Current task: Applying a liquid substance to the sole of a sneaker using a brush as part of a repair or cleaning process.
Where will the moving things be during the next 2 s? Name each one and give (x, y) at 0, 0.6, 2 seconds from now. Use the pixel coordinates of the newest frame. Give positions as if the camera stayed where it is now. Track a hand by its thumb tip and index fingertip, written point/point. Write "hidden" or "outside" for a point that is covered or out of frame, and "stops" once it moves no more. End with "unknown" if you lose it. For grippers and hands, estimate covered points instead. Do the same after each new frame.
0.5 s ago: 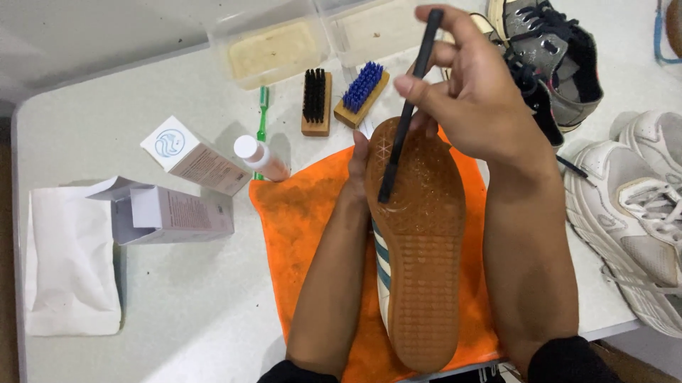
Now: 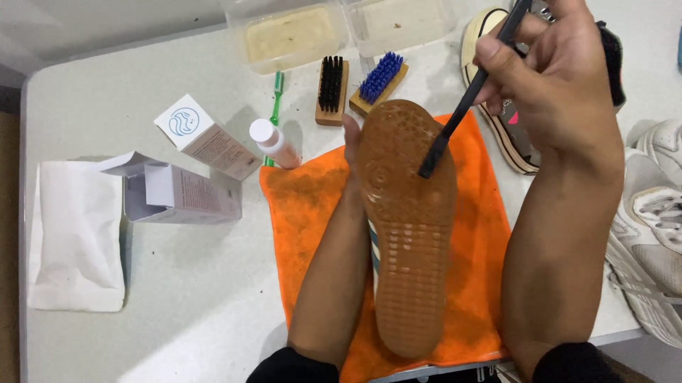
long thin black brush: (476, 85) (457, 89) (471, 93)
left hand: (370, 118)/(427, 129) (362, 127)/(416, 123) (351, 128)/(418, 129)
right hand: (479, 42)/outside (458, 41)/(489, 12) (465, 65)/outside

